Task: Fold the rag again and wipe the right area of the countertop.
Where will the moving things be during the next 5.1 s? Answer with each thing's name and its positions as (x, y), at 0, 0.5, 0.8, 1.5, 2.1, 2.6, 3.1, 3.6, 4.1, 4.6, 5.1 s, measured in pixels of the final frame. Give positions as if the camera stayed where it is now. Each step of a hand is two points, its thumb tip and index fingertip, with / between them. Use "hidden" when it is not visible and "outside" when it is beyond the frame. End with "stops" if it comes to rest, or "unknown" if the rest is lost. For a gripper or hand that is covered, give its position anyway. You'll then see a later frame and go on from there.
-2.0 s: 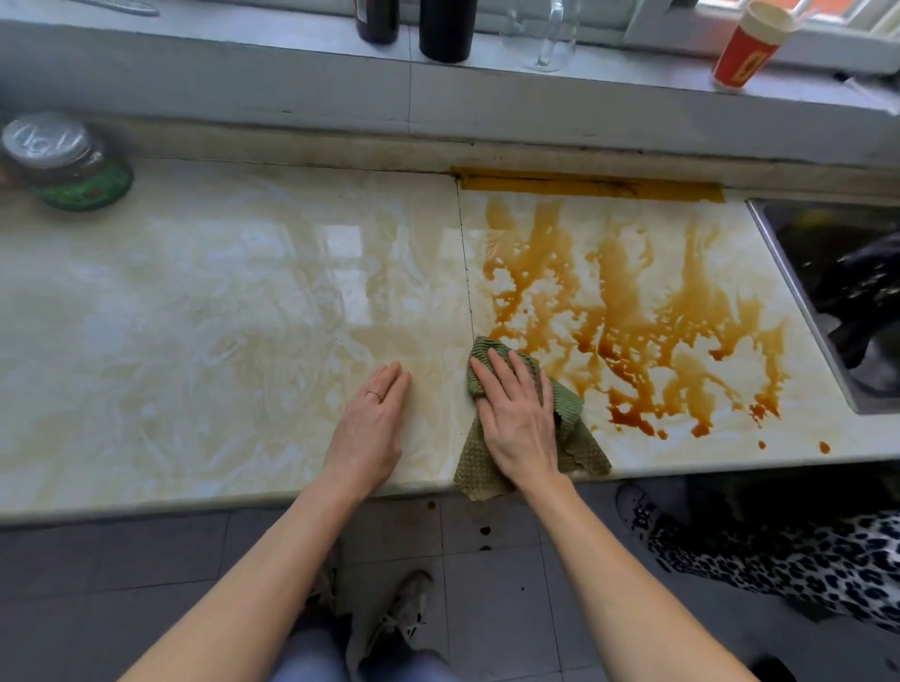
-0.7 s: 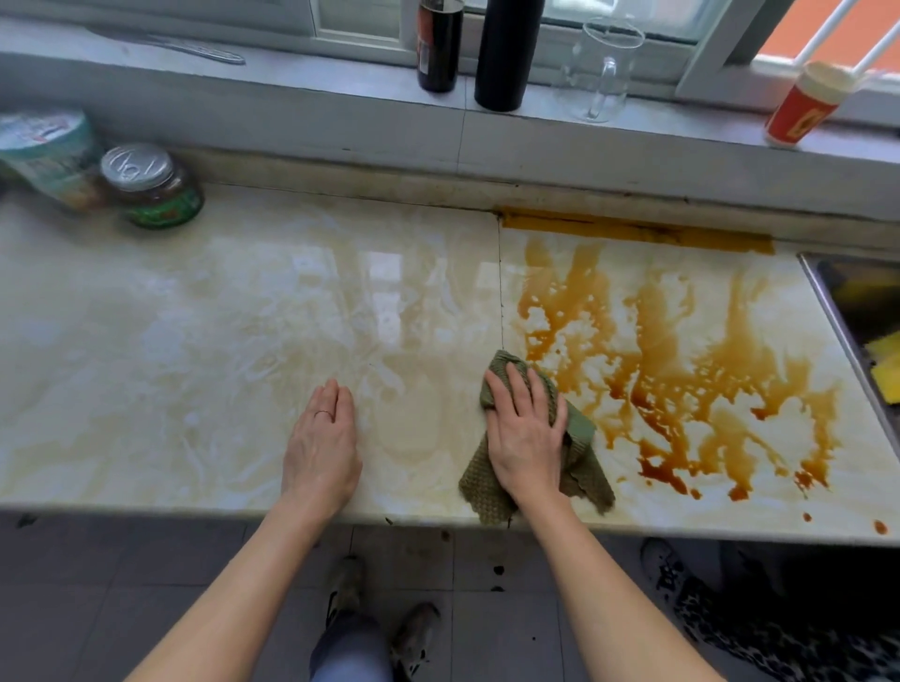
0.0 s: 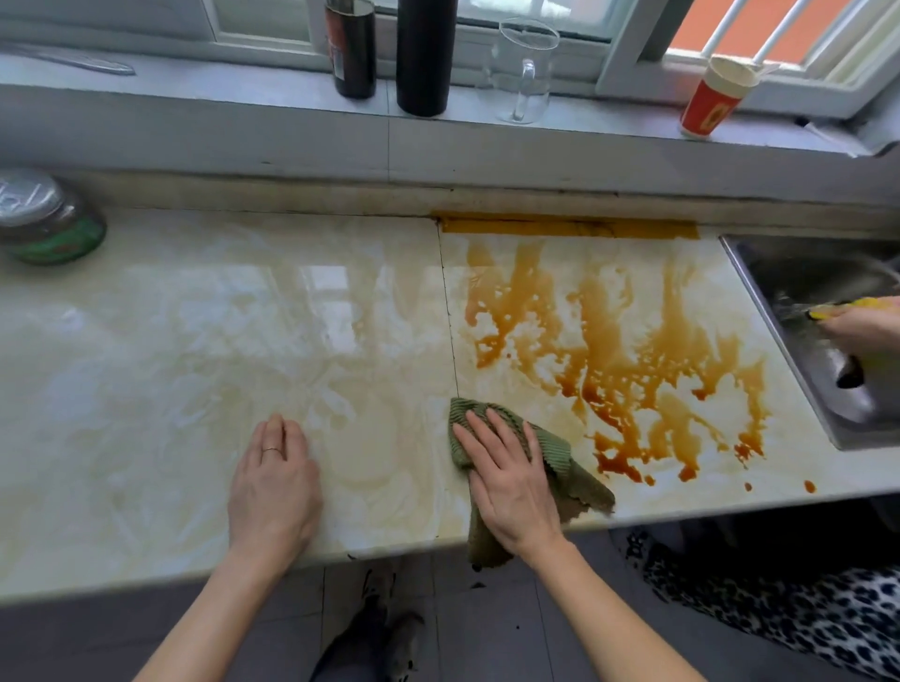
olive green rag: (520, 475) (524, 470) (543, 452) (503, 401) (522, 411) (523, 407) (491, 443) (521, 443) (546, 446) (542, 465) (557, 455)
left hand: (299, 465)/(283, 434) (410, 417)/(407, 375) (446, 391)/(436, 339) (429, 371)/(426, 322) (428, 370)/(426, 320) stops
right hand: (472, 468)/(459, 424) (482, 460)/(464, 418) (504, 428)/(497, 387) (467, 380)/(454, 346) (501, 410)/(486, 368) (553, 385)/(552, 346) (457, 426)/(456, 389) (507, 421)/(488, 382) (546, 437)/(521, 395) (516, 481)/(498, 445) (535, 469)/(511, 427)

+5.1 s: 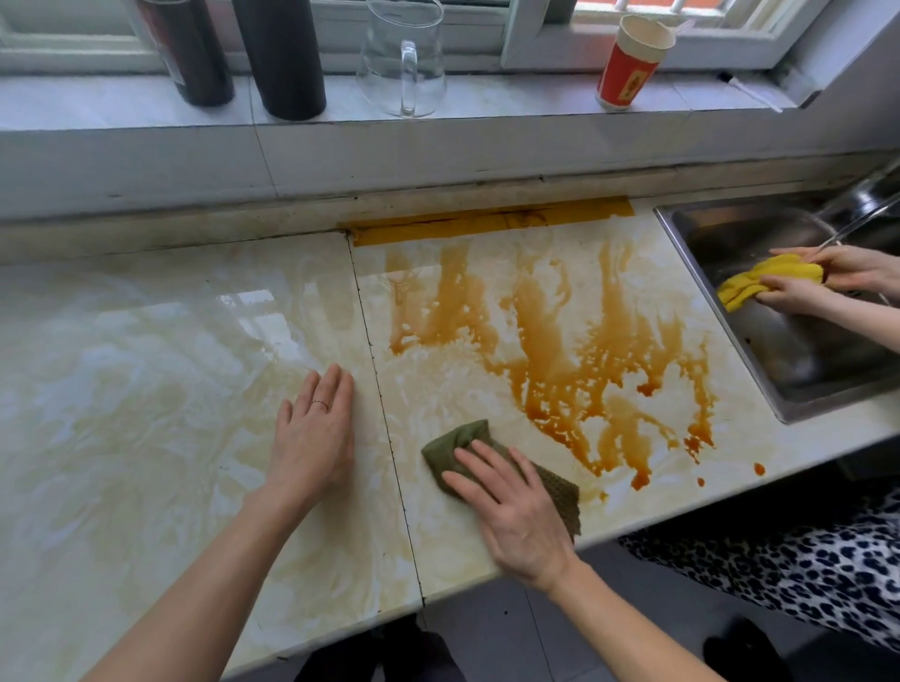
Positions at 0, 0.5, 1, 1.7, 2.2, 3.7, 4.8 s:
olive green rag: (503, 489) (478, 465) (445, 432) (425, 372) (421, 354) (443, 294) (475, 398)
left hand: (344, 420)/(342, 365) (346, 420)/(343, 364) (345, 419)/(343, 362) (363, 414)/(345, 357) (372, 372)/(352, 317) (389, 354)/(356, 282) (390, 356)/(357, 287)
right hand: (483, 507)/(451, 466) (435, 467)/(417, 429) (403, 424)/(389, 388) (377, 356)/(373, 324) (374, 334)/(368, 308) (398, 266)/(393, 245) (430, 372)/(427, 336)

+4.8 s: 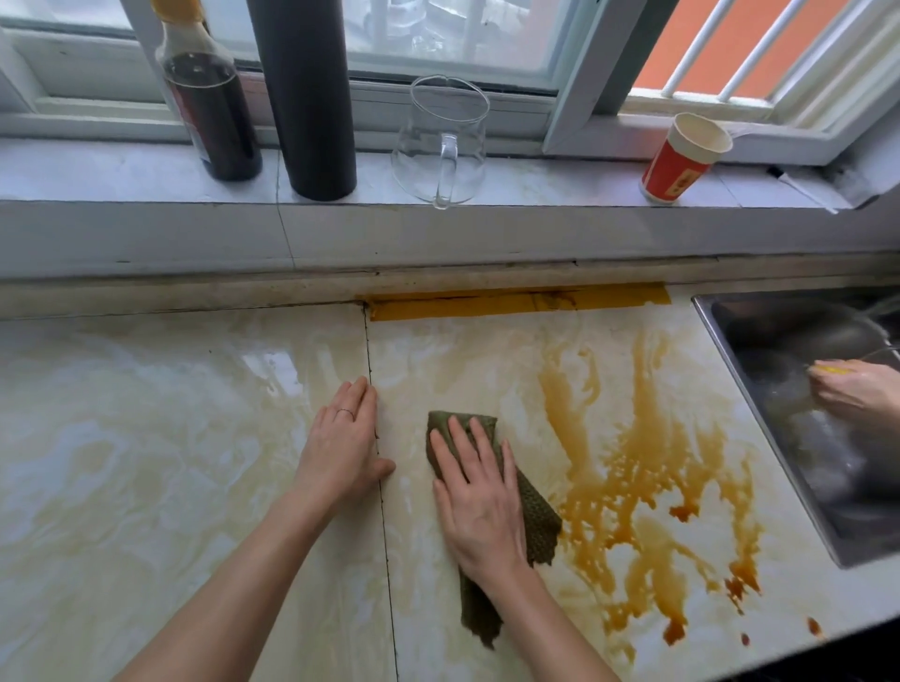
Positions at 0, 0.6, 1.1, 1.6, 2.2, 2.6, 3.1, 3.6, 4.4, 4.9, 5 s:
olive green rag: (488, 513) (503, 565) (493, 603) (482, 627) (511, 647) (557, 654) (639, 648) (650, 633) (592, 564) (580, 535) (593, 526)
left hand: (397, 452)/(369, 372) (396, 453)/(368, 373) (394, 454)/(368, 376) (394, 455)/(369, 377) (396, 499)/(411, 441) (430, 555)/(437, 493) (426, 569)/(443, 501) (435, 567)/(445, 498) (446, 565)/(449, 492) (455, 544)/(454, 517) (452, 534)/(452, 501)
right hand: (440, 476)/(439, 432) (453, 527)/(449, 478) (440, 566)/(431, 515) (429, 591)/(419, 539) (460, 651)/(442, 593) (497, 662)/(490, 599) (581, 647)/(567, 586) (588, 628)/(575, 570) (534, 556)/(514, 512) (530, 523)/(511, 483) (547, 503)/(529, 464)

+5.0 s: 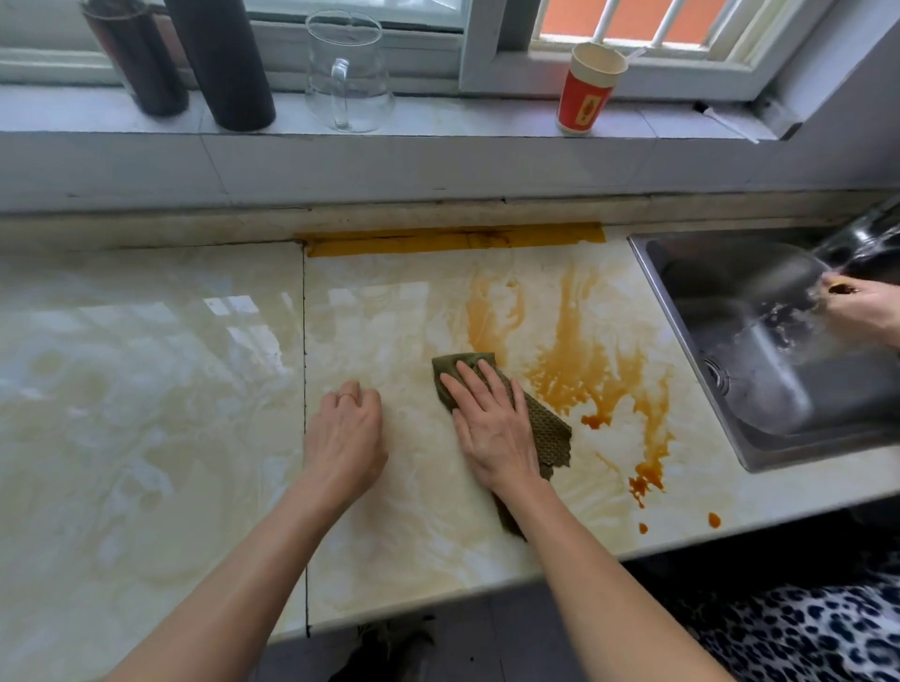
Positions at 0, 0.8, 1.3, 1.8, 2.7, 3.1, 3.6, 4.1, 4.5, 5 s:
olive green rag: (503, 429) (500, 412) (522, 385) (479, 384) (470, 381) (506, 356) (513, 321) (529, 292) (505, 292) (509, 290)
left hand: (361, 425)/(367, 402) (353, 412)/(356, 362) (337, 412)/(353, 353) (344, 405)/(355, 353) (348, 401)/(361, 355) (364, 382)/(375, 349) (417, 308)/(416, 260) (419, 310)/(426, 260) stops
right hand: (459, 408)/(448, 377) (465, 391)/(456, 358) (491, 356)/(483, 325) (440, 362)/(428, 331) (429, 367)/(421, 333) (468, 326)/(471, 297) (485, 283)/(488, 262) (505, 252)/(499, 241) (473, 270)/(460, 248) (481, 260)/(467, 240)

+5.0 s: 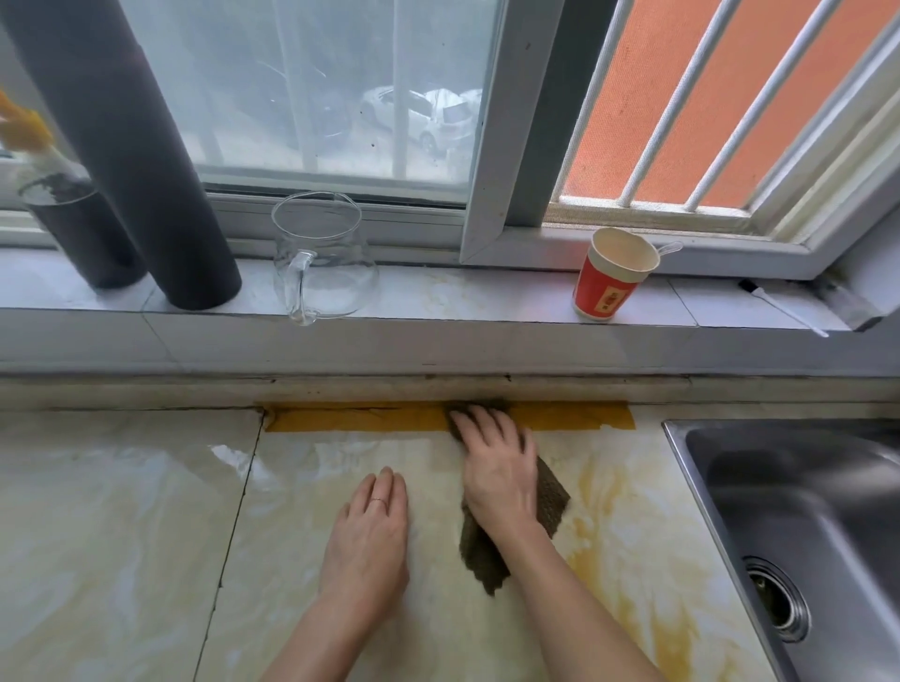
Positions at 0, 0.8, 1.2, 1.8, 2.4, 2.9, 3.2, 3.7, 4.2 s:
olive green rag: (506, 492) (536, 540) (559, 534) (528, 585) (514, 664) outside outside outside outside
left hand: (383, 524)/(401, 453) (391, 519)/(397, 458) (409, 512)/(399, 474) (451, 509)/(452, 455) (429, 590)/(430, 523) (415, 672)/(430, 579) outside/(438, 618) outside/(439, 632) outside/(438, 634)
right hand: (473, 451)/(460, 418) (502, 499)/(486, 449) (529, 489)/(521, 441) (497, 544)/(479, 483) (459, 638)/(443, 571) outside/(451, 644) outside/(538, 611) outside/(570, 660) outside

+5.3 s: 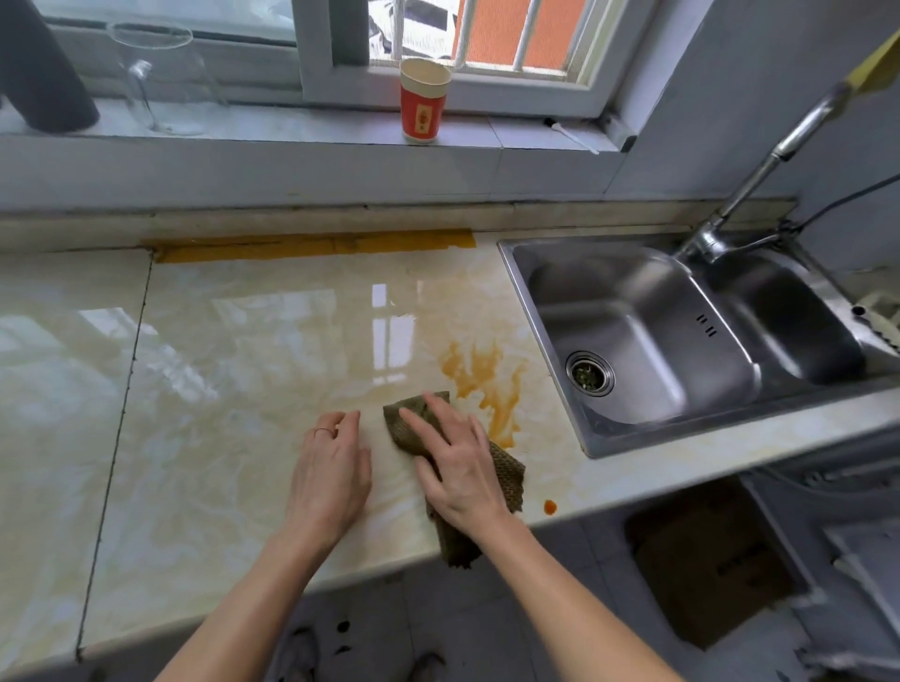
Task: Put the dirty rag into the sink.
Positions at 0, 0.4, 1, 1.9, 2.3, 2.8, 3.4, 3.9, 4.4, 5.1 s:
olive green rag: (454, 474) (457, 480) (432, 416) (406, 440) (419, 440) (450, 449) (477, 459) (468, 468) (446, 482) (452, 405)
left hand: (359, 443)/(351, 411) (412, 413)/(402, 407) (405, 438)/(411, 416) (323, 436)/(319, 404) (312, 445)/(316, 403) (316, 444)/(315, 406) (460, 442)/(467, 434) (380, 409)/(397, 398) (326, 429)/(332, 394) (308, 443)/(312, 388)
right hand: (423, 453)/(410, 407) (427, 413)/(432, 402) (516, 397)/(490, 391) (372, 472)/(364, 432) (401, 474)/(384, 437) (387, 429)/(445, 380) (499, 480)/(488, 454) (415, 474)/(435, 431) (417, 485)/(406, 449) (430, 397)/(424, 369)

